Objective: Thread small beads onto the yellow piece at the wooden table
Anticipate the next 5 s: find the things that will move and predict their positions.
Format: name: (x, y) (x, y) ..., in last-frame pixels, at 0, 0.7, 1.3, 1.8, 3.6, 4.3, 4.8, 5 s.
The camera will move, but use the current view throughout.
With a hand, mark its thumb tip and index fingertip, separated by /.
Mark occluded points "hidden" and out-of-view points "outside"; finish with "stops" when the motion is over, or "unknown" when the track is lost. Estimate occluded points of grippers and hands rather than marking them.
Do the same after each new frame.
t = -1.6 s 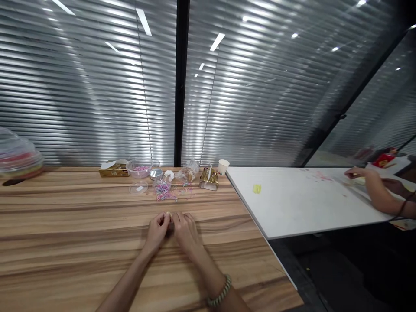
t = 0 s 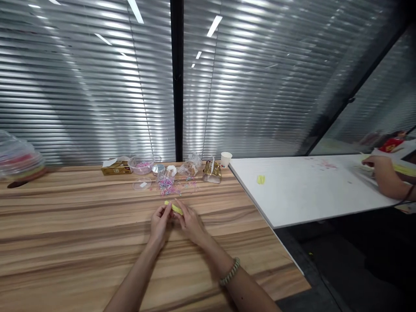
folded yellow piece: (174, 207) (186, 204) (183, 207) (184, 205) hidden (187, 204) (187, 208) (185, 207)
pink rubber band: hidden hidden hidden hidden hidden (167, 202) (178, 211) (178, 210)
left hand: (172, 205)/(172, 210) (184, 213)/(182, 211) (184, 216)/(178, 217) (187, 217)/(188, 216) (166, 200)/(164, 199) (169, 203)/(169, 203) (177, 209)/(177, 210) (179, 211)/(179, 213)
right hand: (176, 215)/(174, 200) (184, 204)/(181, 205) (179, 210)/(177, 213) (182, 208)/(180, 211) unknown

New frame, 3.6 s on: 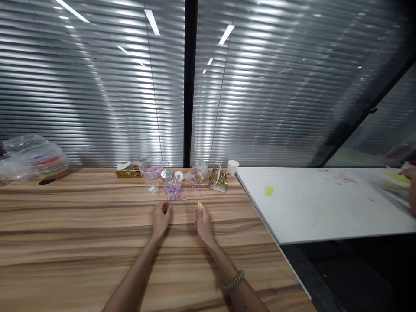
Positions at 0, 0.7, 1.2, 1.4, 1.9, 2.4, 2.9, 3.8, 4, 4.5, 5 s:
folded yellow piece: hidden (193, 211) (192, 214) (191, 214) (196, 210) (194, 212) (184, 217) (194, 206) (193, 207) (185, 214) (180, 221)
pink rubber band: hidden (173, 207) (184, 217) (183, 216) (187, 220) (181, 222) (180, 214) (188, 213) (188, 214) (184, 221) (181, 217)
left hand: (173, 205)/(171, 204) (176, 209)/(175, 208) (183, 215)/(182, 216) (185, 217)/(184, 218) (187, 217)/(187, 226) (185, 220)/(187, 217) (187, 223)/(185, 210) (185, 216)/(183, 225) (182, 216)/(179, 228) (184, 218)/(179, 219) (177, 209)/(181, 213)

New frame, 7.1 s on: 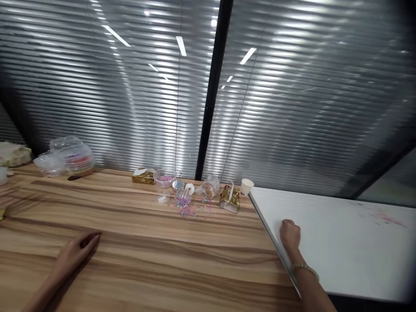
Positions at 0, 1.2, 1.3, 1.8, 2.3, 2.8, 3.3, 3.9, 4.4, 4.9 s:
folded yellow piece: hidden (189, 230) (189, 230) (187, 230) (195, 232) (194, 233) (198, 231) (188, 232) (188, 236) (204, 224)
left hand: (101, 237)/(99, 235) (192, 230)/(192, 233) (192, 229)/(192, 233) (190, 228)/(189, 225) (192, 229)/(191, 227) (192, 230)/(191, 222) (194, 234)/(198, 222) (188, 225)/(188, 218) (188, 225)/(188, 223) (187, 230)/(193, 219)
right hand: (287, 225)/(281, 225) (195, 228)/(193, 221) (196, 228)/(195, 219) (194, 227)/(194, 224) unknown

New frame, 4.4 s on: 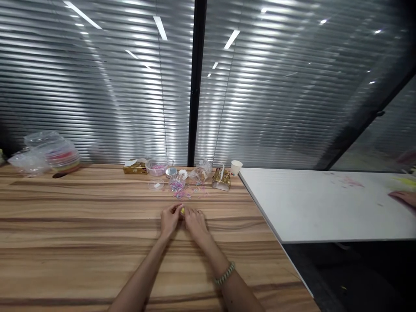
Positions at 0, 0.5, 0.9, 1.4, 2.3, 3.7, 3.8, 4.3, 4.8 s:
folded yellow piece: (183, 211) (197, 201) (198, 199) (194, 200) (196, 199) (184, 213) (184, 212) (184, 208) (194, 200)
pink rubber band: hidden hidden (186, 203) (187, 206) (187, 213) (182, 208) (183, 209) (184, 212) hidden
left hand: (183, 205)/(183, 204) (183, 210)/(187, 201) (184, 206)/(187, 202) (189, 207)/(187, 204) (189, 214)/(191, 214) (185, 207)/(184, 209) (186, 209)/(185, 211) (188, 210)/(186, 213) (191, 209)/(193, 211)
right hand: (186, 214)/(183, 209) (199, 208)/(195, 200) (195, 210)/(191, 198) (190, 206)/(186, 205) (190, 207)/(188, 198) (188, 214)/(183, 211) (189, 213)/(183, 212) (189, 210)/(186, 213) (196, 202)/(191, 208)

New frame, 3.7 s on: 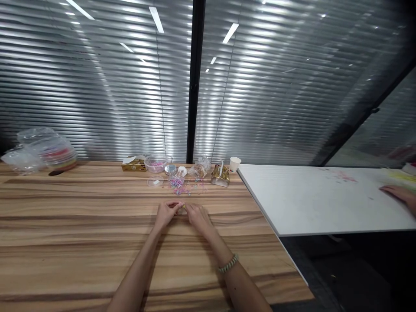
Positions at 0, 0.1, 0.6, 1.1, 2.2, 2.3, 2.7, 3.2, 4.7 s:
folded yellow piece: (184, 209) (184, 208) (184, 204) (193, 196) (186, 206) (186, 206) (186, 202) (182, 203) (190, 198)
left hand: (185, 203)/(184, 206) (186, 205)/(184, 207) (188, 206)/(186, 209) (191, 205)/(193, 207) (184, 199)/(187, 204) (184, 199)/(187, 204) (183, 199)/(185, 203) (188, 203)/(183, 194) (187, 203)/(185, 202)
right hand: (188, 210)/(182, 207) (189, 209)/(183, 208) (189, 206)/(186, 209) (195, 198)/(191, 204) (192, 207)/(185, 203) (192, 207)/(185, 203) (190, 205)/(185, 204) (189, 205)/(184, 205) (192, 200)/(195, 189)

